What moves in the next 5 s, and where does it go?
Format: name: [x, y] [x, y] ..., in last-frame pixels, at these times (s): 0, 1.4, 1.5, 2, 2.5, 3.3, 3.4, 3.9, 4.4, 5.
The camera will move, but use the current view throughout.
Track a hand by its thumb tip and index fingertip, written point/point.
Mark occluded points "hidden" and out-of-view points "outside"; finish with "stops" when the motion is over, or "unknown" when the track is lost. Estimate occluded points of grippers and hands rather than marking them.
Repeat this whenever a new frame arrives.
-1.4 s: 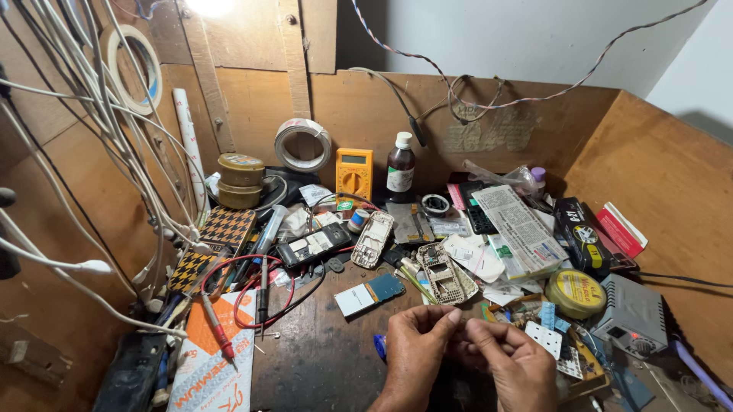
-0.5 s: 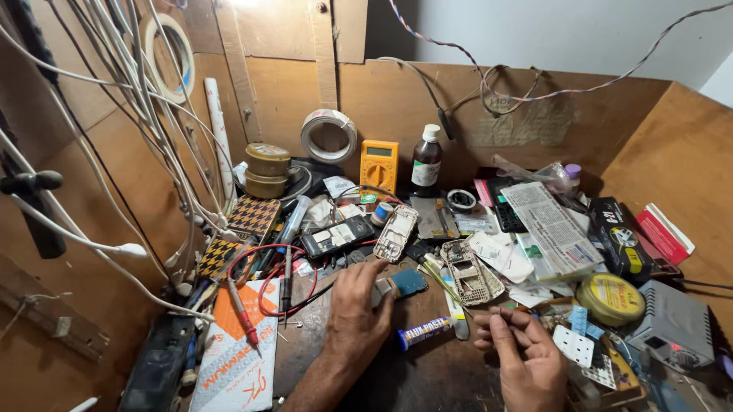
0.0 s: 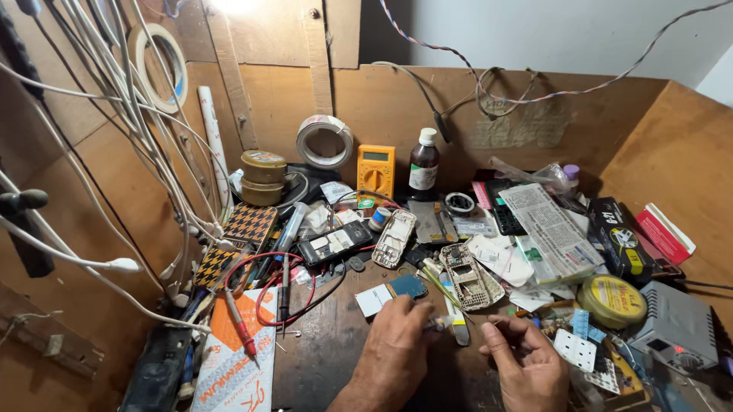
left hand: [434, 334]/[432, 305] [406, 328]/[420, 309] [404, 328]/[419, 308] [404, 330]/[420, 311] [407, 332]/[418, 308] [403, 333]/[420, 312] stops
right hand: [491, 330]/[492, 323] [449, 321]/[449, 311] [449, 319]/[450, 309] [452, 328]/[451, 311] [448, 315]/[446, 310] [452, 325]/[452, 312] [451, 325]/[447, 310] [447, 321]/[446, 312] [449, 329]/[445, 323] [442, 318]/[443, 317]

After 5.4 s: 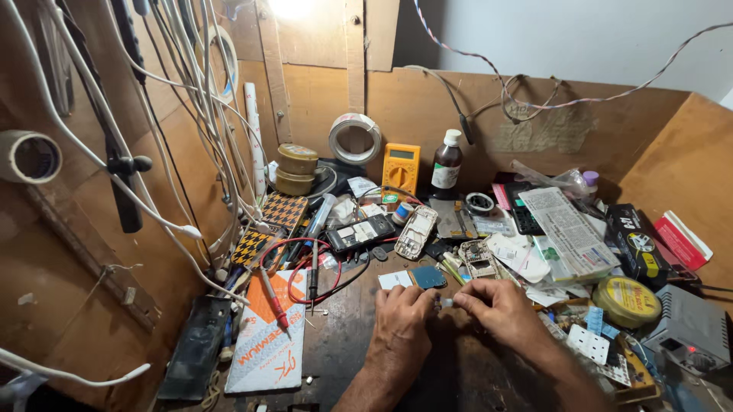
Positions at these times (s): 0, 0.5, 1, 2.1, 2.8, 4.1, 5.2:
flux paste syringe with purple label: [441, 303] [441, 302] [440, 302] [423, 282] [422, 289] [416, 279] [409, 274]
blue syringe end cap: hidden hidden hidden [438, 298] [431, 308] [428, 294] [423, 301]
left hand: [417, 315]/[433, 294] [430, 309]/[436, 291] [421, 314]/[435, 292] [411, 260]/[419, 266] [421, 263]/[422, 272] [408, 252]/[415, 266] [390, 251]/[407, 261]
right hand: [459, 300]/[459, 306] [463, 301]/[461, 307] [453, 296]/[457, 310] [448, 304]/[450, 304] [437, 316]/[438, 301] [439, 306]/[440, 285] [434, 312]/[435, 298]

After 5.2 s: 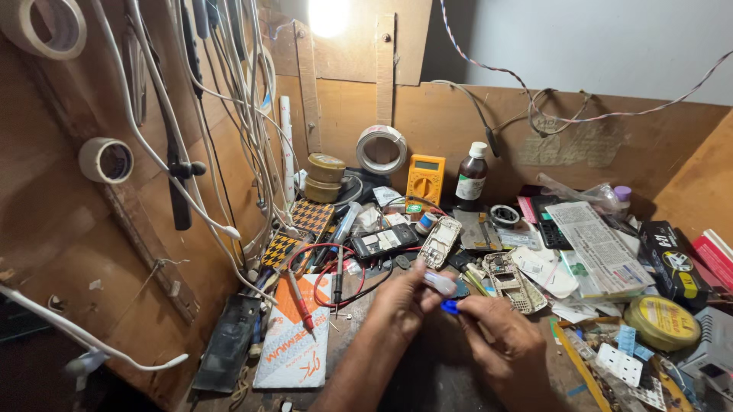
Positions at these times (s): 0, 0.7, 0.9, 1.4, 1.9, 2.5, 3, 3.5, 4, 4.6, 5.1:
flux paste syringe with purple label: [436, 282] [427, 281] [427, 286] [393, 287] [373, 279] [352, 273] [360, 283] [367, 293] [363, 293] [401, 316] [408, 316]
blue syringe end cap: [450, 307] [456, 329] [451, 326] stops
small dispensing needle tip: hidden hidden hidden [382, 254] hidden hidden hidden hidden hidden hidden [389, 284]
left hand: [418, 257]/[434, 268] [412, 261]/[431, 271] [412, 266]/[430, 273] [383, 263]/[400, 265] [390, 267]/[391, 283] [360, 273]/[347, 280] [280, 266]/[284, 270] [356, 303]/[359, 303] [346, 307]/[350, 307] [391, 283]/[406, 290] [327, 251]/[326, 255]
right hand: [462, 317]/[463, 304] [472, 345]/[468, 332] [473, 348]/[463, 332] [471, 336]/[472, 326] [468, 333]/[470, 321] [414, 330]/[415, 319] [417, 332]/[418, 324] [418, 332]/[420, 324] [419, 333]/[420, 324] [402, 328]/[407, 309] [401, 325]/[409, 316]

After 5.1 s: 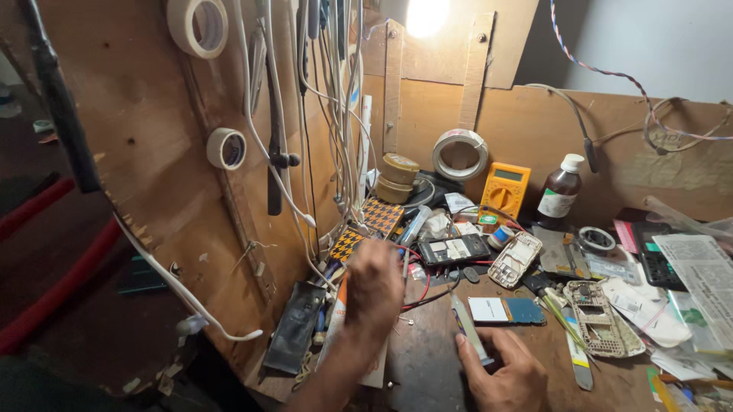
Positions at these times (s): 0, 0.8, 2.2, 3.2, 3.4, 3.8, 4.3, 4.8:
flux paste syringe with purple label: [471, 333] [467, 344] [533, 346] [486, 312] [486, 309] [493, 310] [503, 321] [551, 342]
slim grey metal tool: hidden hidden [462, 333] [529, 368] [533, 372] [534, 375] [533, 363] [599, 395]
small dispensing needle tip: [454, 296] [447, 309] [534, 308] [458, 284] [459, 276] [468, 272] [479, 286] [525, 314]
left hand: [395, 253]/[393, 257] [371, 258]/[374, 251] [470, 334]/[439, 302] [479, 292]/[479, 303] [487, 301]/[489, 299] [498, 305]/[498, 299] [498, 306]/[503, 308] [553, 332]/[560, 342]
right hand: [463, 340]/[472, 332] [462, 349]/[481, 355] [537, 346]/[527, 333] [516, 350]/[518, 342] [515, 351]/[516, 345] [515, 351]/[519, 345] [528, 354]/[526, 337] [565, 373]/[579, 348]

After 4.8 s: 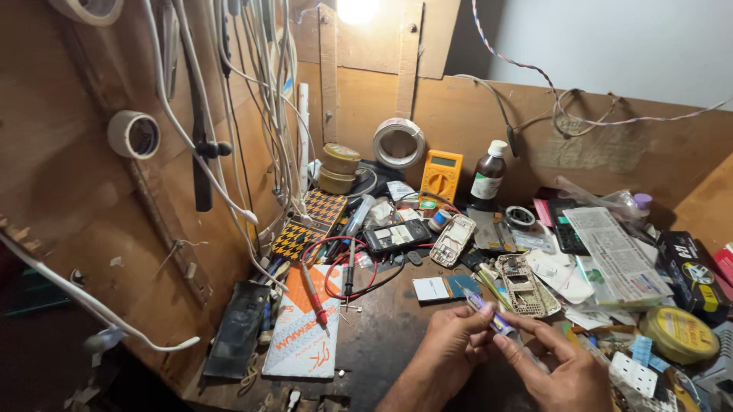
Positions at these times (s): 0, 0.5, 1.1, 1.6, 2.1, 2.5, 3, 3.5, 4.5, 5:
slim grey metal tool: [530, 356] [527, 352] [526, 343] [525, 340] [520, 339] [517, 339] [517, 339] [517, 343] [530, 369] [522, 374]
right hand: [502, 341]/[513, 316] [496, 342]/[509, 318] [499, 331]/[510, 317] [496, 329]/[505, 314] [493, 327]/[503, 312] [494, 330]/[501, 308] [490, 328]/[501, 311] [490, 330]/[501, 313] [505, 346]/[513, 343] [502, 354]/[514, 348]

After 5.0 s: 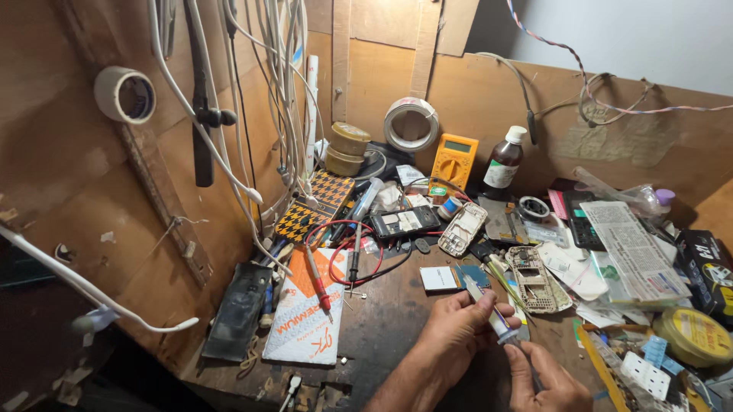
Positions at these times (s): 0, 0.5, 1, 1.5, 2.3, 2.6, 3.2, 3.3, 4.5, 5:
flux paste syringe with purple label: [489, 310] [490, 312] [490, 311] [499, 319] [497, 314] [514, 312] [484, 320] [486, 322] [469, 301] [464, 301]
slim grey metal tool: [531, 370] [532, 375] [531, 374] [545, 382] [552, 363] [551, 357] [524, 339] [523, 339] [548, 326] [542, 326]
small dispensing needle tip: [465, 276] [467, 277] [466, 277] [473, 282] [480, 282] hidden hidden hidden hidden hidden
left hand: [489, 293]/[495, 298] [490, 295]/[498, 300] [488, 294]/[494, 302] [499, 301]/[506, 309] [509, 305]/[510, 308] [527, 323]/[521, 312] [479, 325]/[488, 309] [474, 324]/[488, 309] [465, 308]/[470, 293] [460, 312]/[471, 293]
right hand: [512, 348]/[524, 343] [512, 349]/[521, 342] [510, 348]/[521, 344] [526, 355]/[538, 351] [548, 362]/[553, 363] [539, 354]/[558, 341] [517, 341]/[516, 326] [515, 340]/[515, 334] [533, 321]/[533, 305] [527, 328]/[527, 312]

